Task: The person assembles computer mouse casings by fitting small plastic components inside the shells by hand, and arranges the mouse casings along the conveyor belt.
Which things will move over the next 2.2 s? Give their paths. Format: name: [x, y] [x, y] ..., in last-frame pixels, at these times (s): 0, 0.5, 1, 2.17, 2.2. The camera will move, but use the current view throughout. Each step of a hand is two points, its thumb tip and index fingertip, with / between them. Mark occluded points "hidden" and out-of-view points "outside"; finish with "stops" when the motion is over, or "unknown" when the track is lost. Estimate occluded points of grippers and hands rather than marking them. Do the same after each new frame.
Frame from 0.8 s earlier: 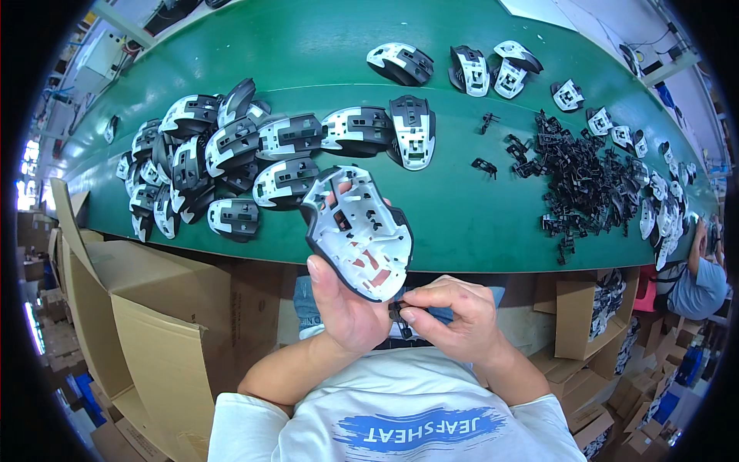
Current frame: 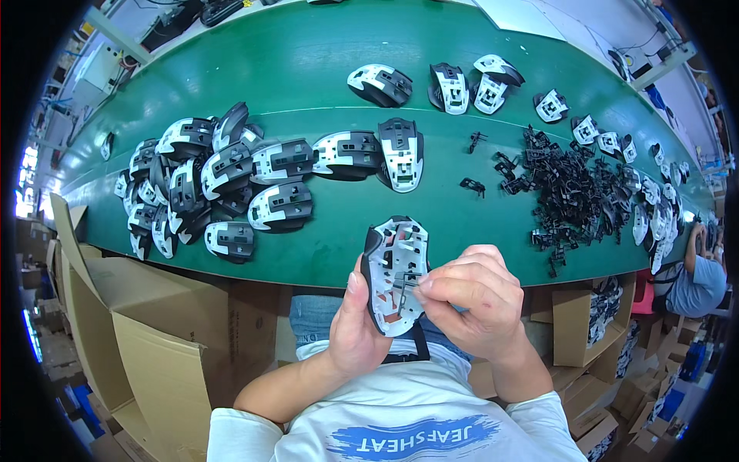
black and white mouse shell: [396, 275] [409, 281] [417, 282] [433, 281] [432, 281]
small black plastic component: [409, 284] [415, 280] [417, 275] [436, 276] [436, 277]
left hand: [340, 271]/[393, 239] [365, 277]/[410, 246] [375, 275]/[414, 250] [422, 310]/[423, 251] [421, 309]/[422, 252]
right hand: [418, 293]/[424, 283] [427, 290]/[435, 288] [428, 287]/[438, 284] [443, 269]/[452, 224] [442, 270]/[451, 225]

